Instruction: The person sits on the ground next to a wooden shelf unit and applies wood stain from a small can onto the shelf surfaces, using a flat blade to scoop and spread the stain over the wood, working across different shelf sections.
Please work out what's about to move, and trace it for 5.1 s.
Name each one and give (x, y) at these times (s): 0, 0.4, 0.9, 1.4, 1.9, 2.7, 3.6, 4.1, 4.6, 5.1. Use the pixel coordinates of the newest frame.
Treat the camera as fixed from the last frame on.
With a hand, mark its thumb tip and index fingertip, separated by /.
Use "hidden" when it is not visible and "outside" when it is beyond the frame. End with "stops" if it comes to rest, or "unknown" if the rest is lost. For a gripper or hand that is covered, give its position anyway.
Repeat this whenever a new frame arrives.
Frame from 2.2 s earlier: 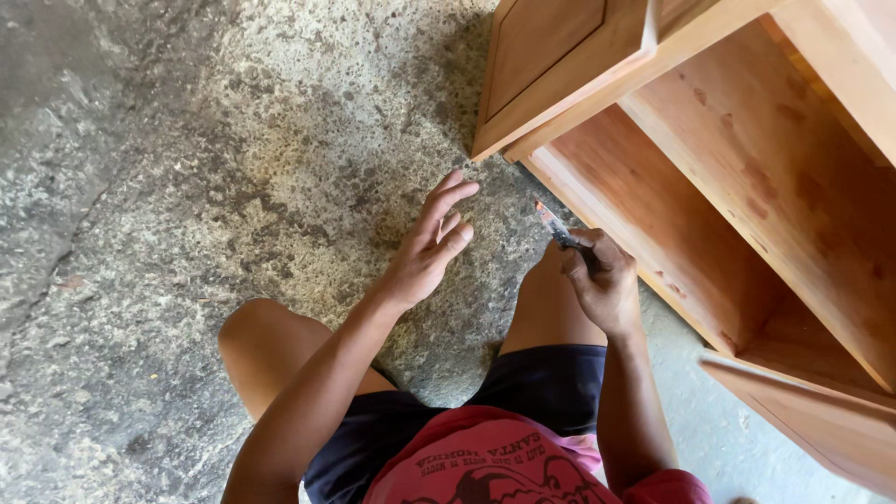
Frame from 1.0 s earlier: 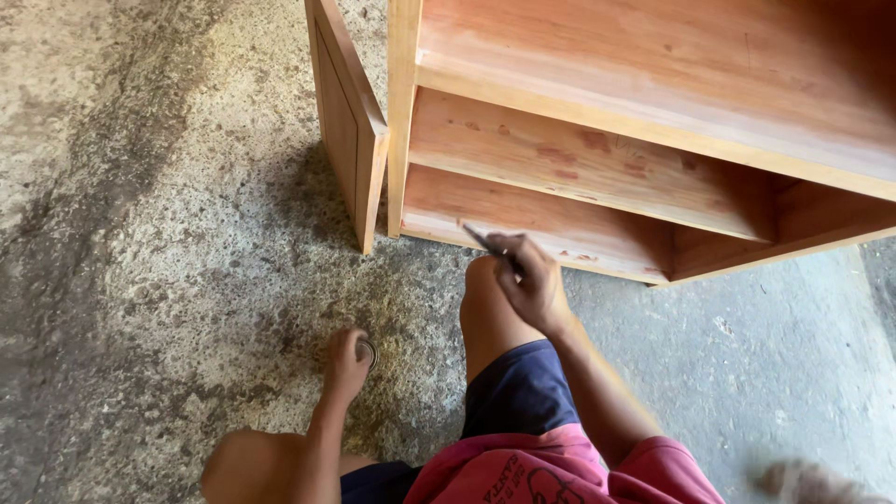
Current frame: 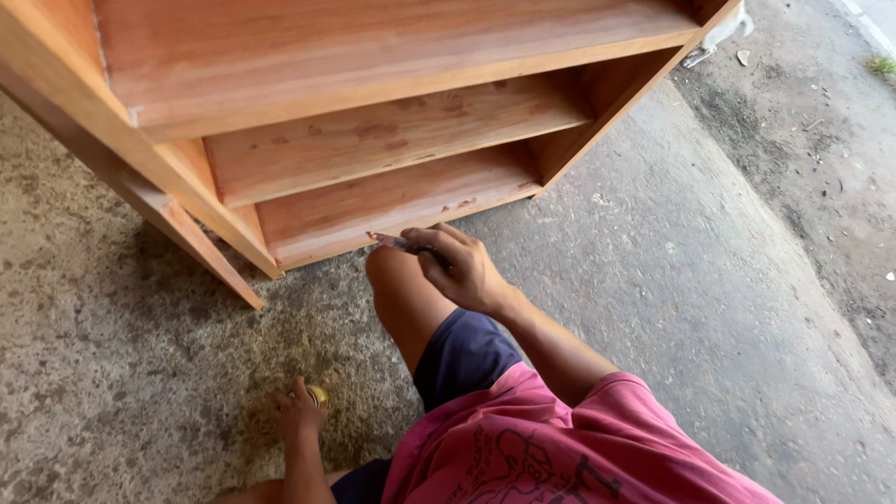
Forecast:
small knife with dark handle: (403, 245) (451, 271) (562, 296) (527, 204) (594, 217) outside outside outside outside outside
small yellow can of wood stain: (315, 399) (319, 393) (349, 367) (359, 358) (466, 98) hidden outside outside outside outside
round metal can lid: hidden hidden (343, 372) (342, 365) (434, 81) hidden outside outside outside outside
left hand: (334, 400)/(294, 361) (325, 387)/(292, 369) (363, 373)/(333, 341) (382, 356)/(352, 315) (465, 150)/(442, 27) unknown
right hand: (424, 255)/(410, 234) (464, 284)/(453, 261) (561, 306)/(566, 282) (528, 221)/(530, 204) (599, 230)/(594, 210) outside outside outside outside outside

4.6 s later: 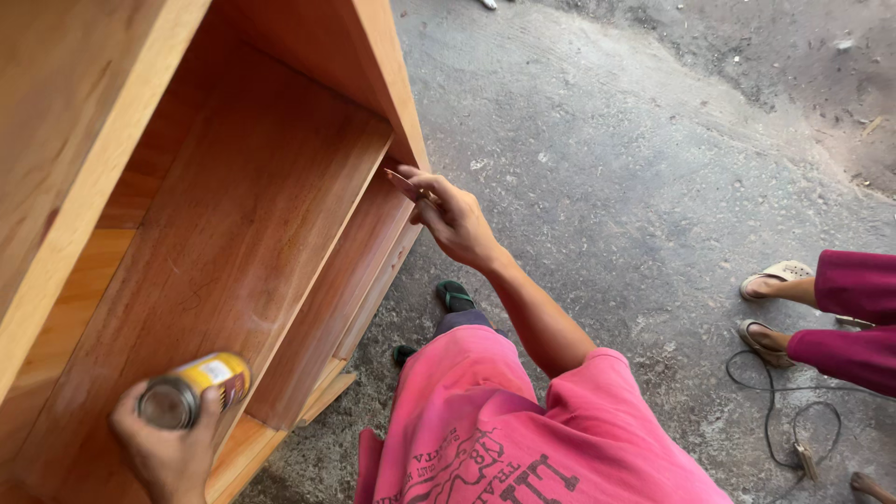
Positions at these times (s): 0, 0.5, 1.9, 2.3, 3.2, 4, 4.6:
small knife with dark handle: (416, 192) (441, 244) (309, 267) (275, 324) (326, 302) (187, 287) (106, 279)
small yellow can of wood stain: (199, 389) (249, 327) (252, 319) (246, 332) (233, 341) (240, 335) (244, 329)
round metal can lid: (165, 406) (226, 331) (237, 315) (210, 325) (192, 342) (201, 331) (202, 326)
left hand: (217, 390)/(150, 390) (281, 350)/(207, 298) (261, 311)/(228, 283) (213, 346)/(212, 293) (206, 363)/(192, 303) (217, 340)/(192, 297) (218, 338)/(185, 288)
right hand: (419, 200)/(409, 184) (444, 259)/(432, 235) (327, 273)/(298, 261) (293, 326)/(258, 324) (311, 300)/(331, 291) (207, 308)/(160, 301) (142, 282)/(106, 253)

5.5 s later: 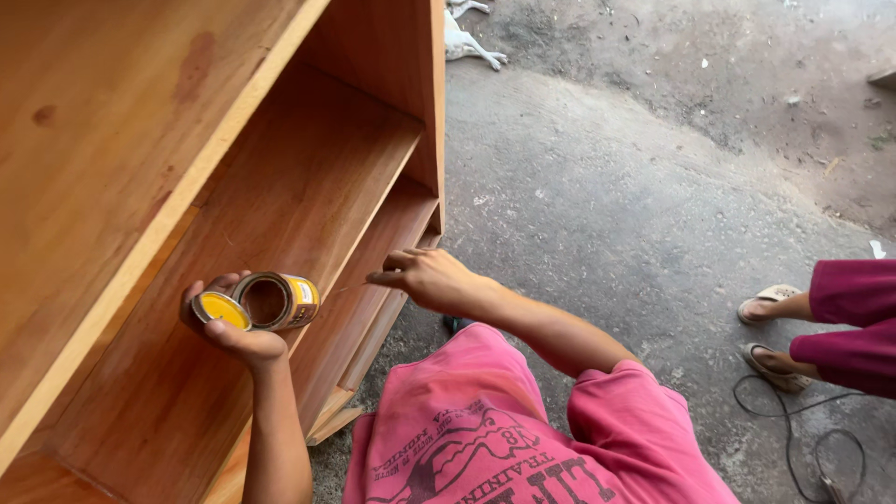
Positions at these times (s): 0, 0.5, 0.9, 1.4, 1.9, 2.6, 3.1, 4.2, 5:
small knife with dark handle: (372, 283) (360, 243) (309, 251) (349, 264) (335, 264) (399, 241) (459, 241) (388, 336) (384, 444)
small yellow can of wood stain: (280, 301) (298, 276) (304, 275) (313, 268) (295, 280) (289, 291) (283, 307) (277, 300) (277, 300)
round metal can lid: (223, 311) (254, 270) (266, 275) (291, 273) (258, 287) (277, 292) (262, 310) (260, 302) (260, 302)
left hand: (209, 321)/(198, 282) (272, 275)/(255, 231) (291, 270)/(262, 234) (320, 265)/(286, 234) (282, 284)/(258, 243) (302, 288)/(271, 259) (304, 304)/(252, 286) (392, 339)/(380, 317) (388, 438)/(382, 404)
right hand: (402, 284)/(365, 277) (387, 243)/(353, 237) (331, 250)/(339, 242) (365, 246)/(375, 240) (336, 256)/(367, 257) (411, 242)/(413, 253) (469, 252)/(465, 257) (395, 369)/(374, 353) (393, 471)/(370, 465)

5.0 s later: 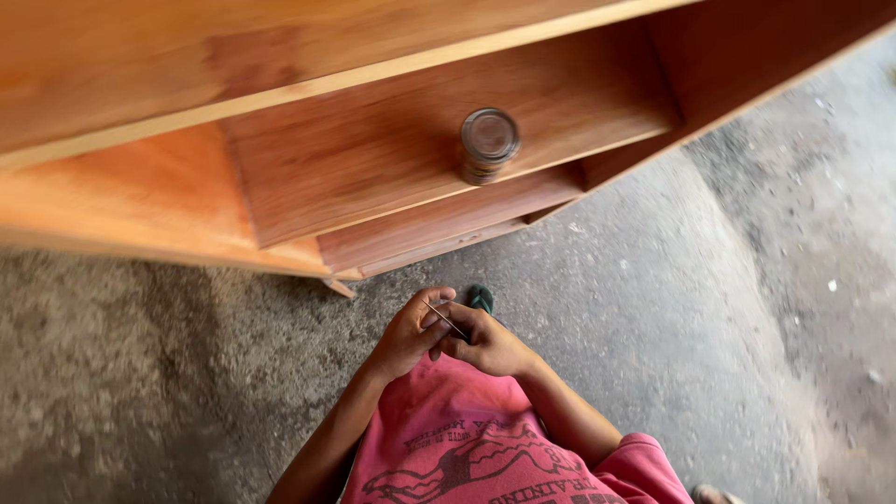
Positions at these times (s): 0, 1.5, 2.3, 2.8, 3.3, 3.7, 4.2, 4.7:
small knife with dark handle: (449, 322) (511, 166) (449, 201) (419, 171) (403, 168) (406, 181) (393, 188) (439, 185)
small yellow can of wood stain: (487, 147) (371, 186) (340, 199) (345, 195) (345, 193) (336, 200) (372, 198) (357, 203)
round metal can lid: (490, 134) (366, 181) (305, 186) (323, 210) (325, 207) (310, 221) (354, 224) (338, 227)
left hand: (448, 322)/(452, 295) (398, 194)/(356, 154) (343, 182)/(298, 160) (370, 214)/(302, 181) (370, 214)/(311, 178) (356, 224)/(297, 190) (395, 233)/(342, 190) (386, 236)/(327, 193)
right hand: (441, 346)/(427, 328) (507, 189)/(498, 187) (459, 212)/(453, 189) (437, 178)/(423, 158) (427, 175)/(413, 156) (435, 185)/(421, 167) (425, 188)/(415, 181) (458, 192)/(447, 171)

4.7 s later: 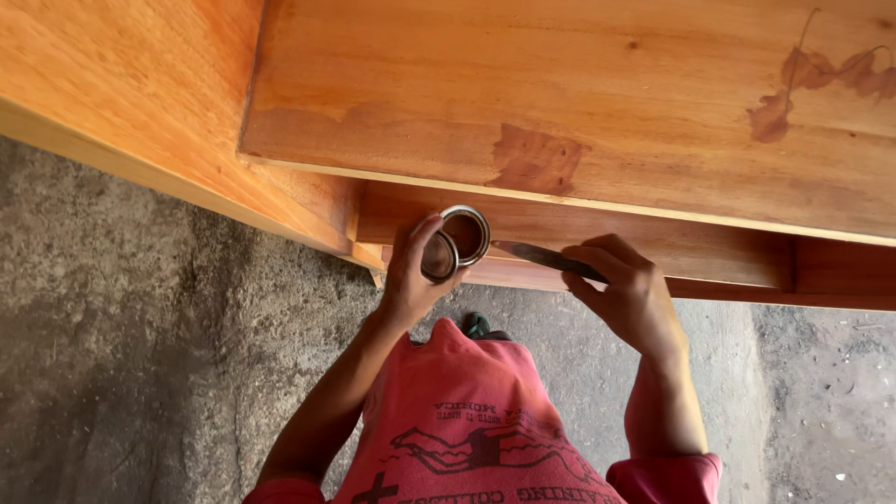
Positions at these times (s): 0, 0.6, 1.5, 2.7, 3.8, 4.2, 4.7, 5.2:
small knife with dark handle: (552, 259) (573, 249) hidden hidden (458, 207) (473, 207) (462, 221) (473, 223)
small yellow can of wood stain: (461, 237) (451, 229) (329, 374) (354, 343) (366, 335) (366, 335) stops
round metal can lid: (438, 255) (449, 225) (318, 371) (341, 346) (353, 342) (354, 341) stops
left hand: (467, 272)/(439, 217) (474, 260)/(464, 194) (344, 369)/(308, 350) (368, 352)/(330, 323) (380, 352)/(344, 316) (381, 351)/(344, 316) (388, 345)/(353, 308) (386, 348)/(352, 311)
right hand: (566, 273)/(566, 251) (578, 260)/(582, 249) (513, 227)/(509, 219) (510, 228)/(511, 227) (477, 219)/(457, 206) (488, 222)/(469, 207) (479, 224)/(457, 207) (494, 231)/(475, 215)

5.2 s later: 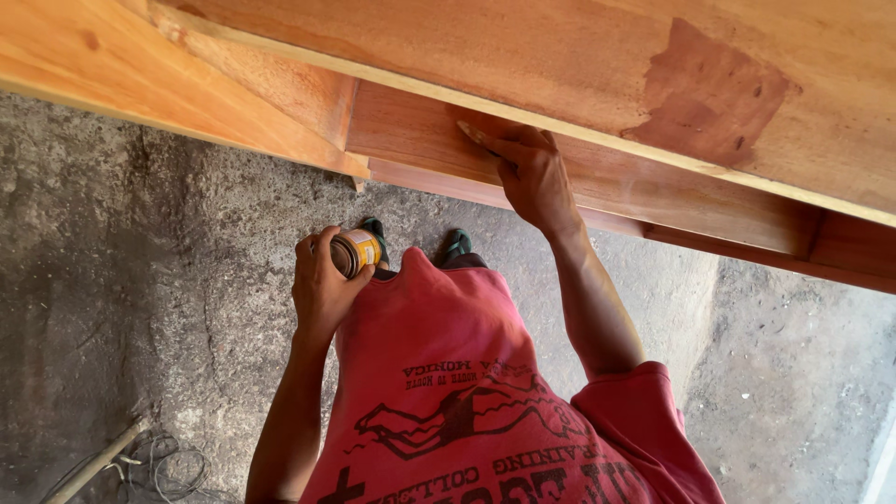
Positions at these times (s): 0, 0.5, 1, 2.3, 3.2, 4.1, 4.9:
small knife with dark handle: (486, 141) (486, 130) (521, 140) (533, 228) (559, 207) (581, 198) (560, 199)
round metal can lid: (342, 256) (348, 252) (340, 258) (343, 243) (341, 239) stops
left hand: (370, 269)/(334, 226) (375, 266)/(339, 222) (367, 272)/(331, 227) (364, 266)/(356, 214) (359, 265)/(353, 210) stops
right hand: (509, 154)/(490, 132) (494, 141)/(478, 120) (530, 157)/(521, 145) (531, 238)/(542, 221) (562, 228)/(565, 204) (582, 218)/(581, 197) (583, 223)/(574, 200)

